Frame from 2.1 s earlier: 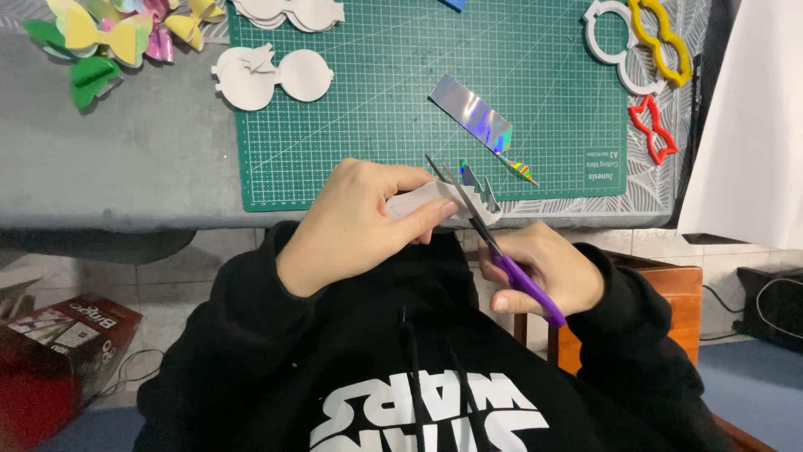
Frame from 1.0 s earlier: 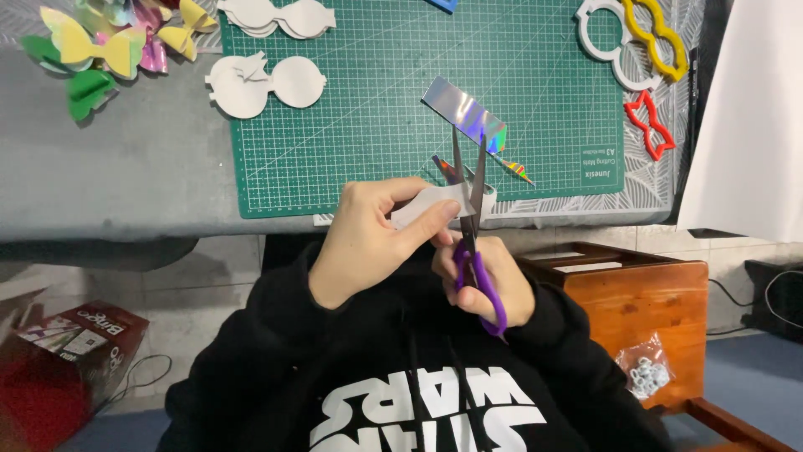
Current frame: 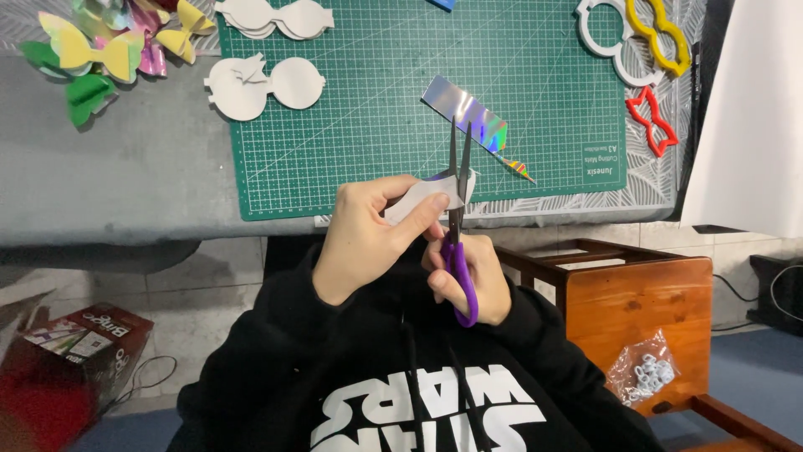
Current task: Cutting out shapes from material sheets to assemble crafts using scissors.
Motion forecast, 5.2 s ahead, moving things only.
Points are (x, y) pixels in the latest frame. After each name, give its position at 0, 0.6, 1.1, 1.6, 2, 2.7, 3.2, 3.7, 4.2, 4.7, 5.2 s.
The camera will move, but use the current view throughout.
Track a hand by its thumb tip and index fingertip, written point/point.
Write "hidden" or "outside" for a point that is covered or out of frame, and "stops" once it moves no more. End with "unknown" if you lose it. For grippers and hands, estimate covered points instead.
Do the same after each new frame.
purple-handled scissors: (455, 229) (493, 157) (425, 271) (498, 169) (523, 161) (438, 233) (445, 233) (448, 233) stops
small white-backed bow cutout: (423, 198) (347, 185) (317, 186) (422, 185) (443, 176) (438, 143) (445, 151) (448, 155) (448, 163) stops
jagged holographic offcut: (462, 180) (430, 128) (364, 253) hidden hidden hidden hidden hidden hidden hidden hidden
left hand: (441, 201)/(438, 212) (350, 191)/(356, 181) (332, 186)/(324, 177) (414, 201)/(407, 193) (422, 201)/(421, 195) (426, 182)/(425, 184) (432, 188)/(431, 190) (432, 193)/(431, 191) (431, 200)/(433, 196) (432, 203)/(430, 198) (426, 197)/(428, 191)
right hand: (431, 276)/(445, 274) (466, 188)/(463, 142) (425, 293)/(406, 263) (434, 216)/(466, 208) (449, 199)/(482, 194) (415, 290)/(416, 256) (422, 291)/(417, 257) (422, 293)/(431, 268) (432, 302)/(426, 264) (434, 302)/(452, 277) (432, 302)/(446, 275)

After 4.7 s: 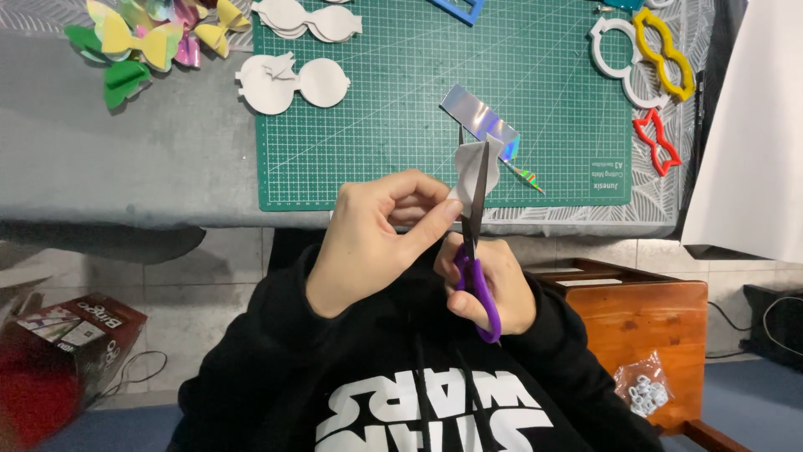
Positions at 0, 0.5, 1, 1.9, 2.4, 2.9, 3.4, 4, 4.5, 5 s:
small white-backed bow cutout: (474, 175) (470, 173) (470, 178) (474, 194) (474, 191) (470, 191) (469, 199) stops
left hand: (455, 207)/(452, 203) (449, 202)/(451, 196) (450, 206)/(450, 207) (450, 216)/(448, 217) (449, 220)/(448, 220) (448, 208)/(447, 206) (448, 208)/(450, 208) (448, 208)/(450, 207) (452, 193)/(447, 190) (459, 198)/(455, 196)
right hand: (451, 303)/(465, 282) (449, 304)/(460, 279) (458, 304)/(463, 278) (466, 310)/(475, 281) (463, 315)/(482, 286) (457, 309)/(479, 286) (440, 303)/(445, 269) (432, 295)/(450, 276) (433, 300)/(447, 273) (439, 300)/(451, 272)

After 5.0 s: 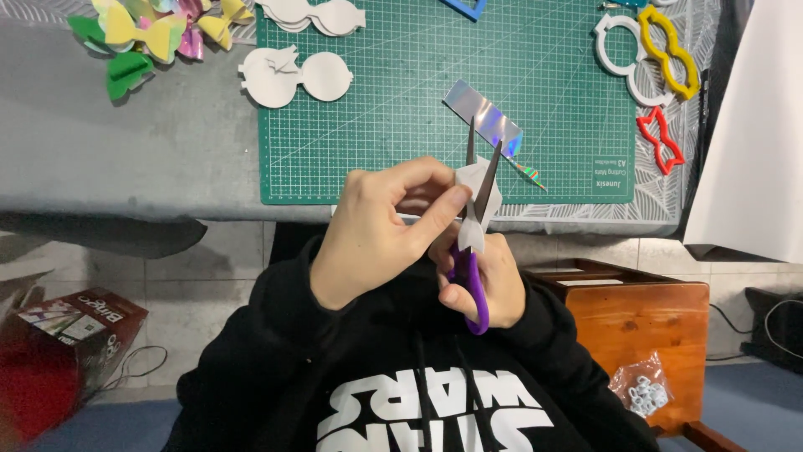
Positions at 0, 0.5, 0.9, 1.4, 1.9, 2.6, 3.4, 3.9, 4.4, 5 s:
purple-handled scissors: (470, 236) (477, 236) (476, 234) (477, 230) (481, 233) (483, 238) (480, 235) (481, 238) (492, 242) (494, 245)
small white-backed bow cutout: (474, 198) (481, 201) (480, 202) (480, 203) (473, 207) (469, 213) (463, 204) (447, 190) (436, 205) (435, 209)
left hand: (464, 193)/(460, 191) (469, 199)/(468, 197) (469, 200)/(469, 196) (467, 199)/(466, 189) (466, 198)/(463, 199) (464, 206)/(461, 202) (472, 211)/(465, 201) (454, 188)/(453, 183) (451, 207)/(452, 200) (452, 214)/(455, 204)
right hand: (442, 296)/(453, 269) (455, 305)/(436, 256) (455, 301)/(443, 264) (460, 301)/(441, 257) (460, 300)/(460, 276) (467, 302)/(474, 281) (445, 288)/(469, 272) (476, 307)/(478, 273) (502, 312)/(502, 271) (504, 314)/(510, 276)

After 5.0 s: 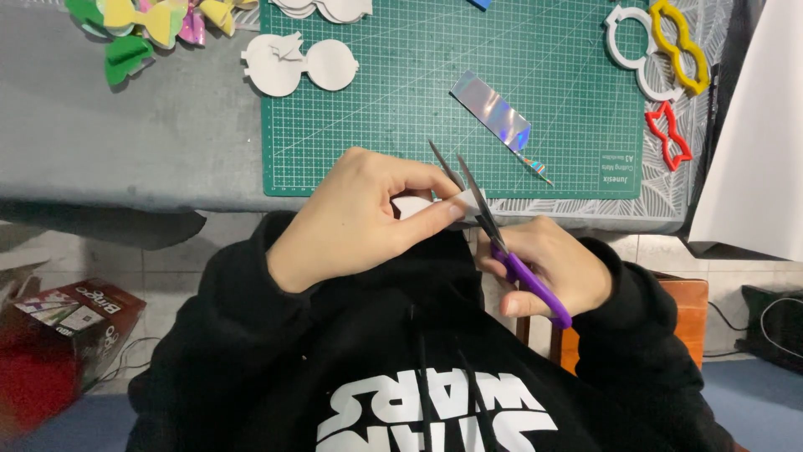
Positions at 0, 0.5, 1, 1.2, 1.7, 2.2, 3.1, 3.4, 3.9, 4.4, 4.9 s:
purple-handled scissors: (498, 242) (499, 244) (490, 237) (481, 237) (469, 234) (461, 230) (473, 274) (462, 265) (458, 263) (459, 260) (496, 260)
small white-backed bow cutout: (439, 205) (437, 206) (443, 199) (451, 208) (445, 208) (421, 202) (373, 204) (405, 228) (408, 227) (408, 226) (285, 109)
left hand: (457, 210)/(459, 200) (459, 210)/(461, 197) (461, 199)/(460, 204) (463, 206)/(464, 209) (460, 201)/(460, 205) (425, 200)/(428, 203) (380, 222)/(391, 184) (408, 245)/(426, 201) (414, 248)/(433, 203) (414, 250)/(432, 202) (304, 122)/(303, 81)
right hand: (507, 312)/(513, 274) (499, 316)/(520, 279) (489, 307)/(505, 277) (477, 307)/(455, 261) (452, 292)/(456, 275) (436, 266)/(451, 269) (484, 330)/(490, 291) (475, 324)/(485, 282) (466, 322)/(482, 281) (465, 318)/(487, 281) (490, 315)/(512, 280)

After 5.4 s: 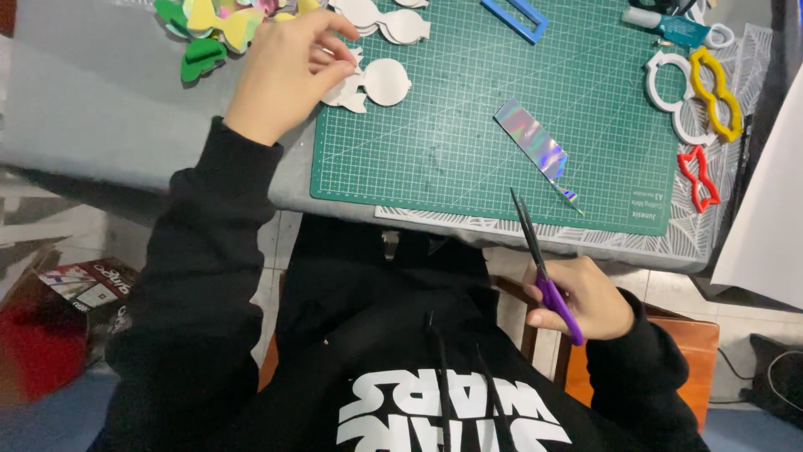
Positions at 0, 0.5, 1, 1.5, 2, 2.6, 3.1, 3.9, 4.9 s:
purple-handled scissors: (543, 272) (548, 269) (575, 262) (594, 265) (553, 225) (536, 215) (544, 214) (492, 265) (493, 272)
small white-backed bow cutout: (349, 90) (351, 87) (353, 79) (355, 71) stops
holographic strip with white back and thin tail: (532, 139) (532, 139) (532, 139) (504, 189) (480, 193) (490, 190) (479, 191) (491, 176) (494, 181)
left hand: (342, 64)/(347, 34) (358, 113)/(338, 96) (395, 96)/(384, 57) (486, 247)/(501, 175) (462, 212)/(470, 204) (474, 214)/(473, 200) (473, 225)/(471, 222) (482, 218)/(473, 220) (485, 224)/(475, 225)
right hand: (526, 324)/(546, 298) (527, 319)/(545, 296) (552, 309)/(556, 294) (570, 304)/(556, 287) (512, 241)/(511, 237) (490, 231)/(492, 229) (501, 238)/(503, 241) (477, 313)/(476, 288) (469, 315)/(480, 296)

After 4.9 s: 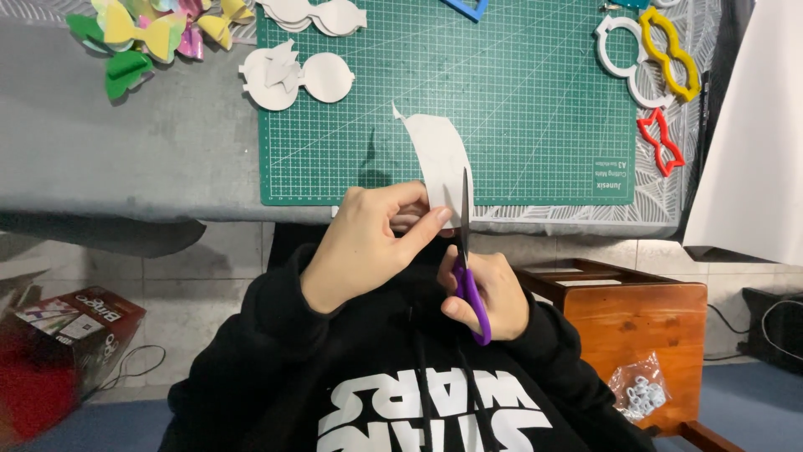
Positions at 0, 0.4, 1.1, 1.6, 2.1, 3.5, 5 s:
purple-handled scissors: (464, 260) (465, 259) (470, 254) (467, 253) (470, 253) (475, 256) (481, 265)
holographic strip with white back and thin tail: (440, 168) (441, 167) (435, 173) (427, 180) (425, 178) (433, 175) (450, 180)
left hand: (445, 213)/(437, 215) (445, 212)/(436, 215) (459, 212)/(440, 172) (453, 218)/(432, 151) (452, 219)/(429, 148) (455, 222)/(435, 158) (456, 226)/(432, 142)
right hand: (441, 308)/(455, 285) (441, 306)/(457, 288) (456, 308)/(442, 280) (454, 310)/(430, 275) (458, 313)/(448, 290) (457, 320)/(460, 296) (466, 325)/(472, 302)

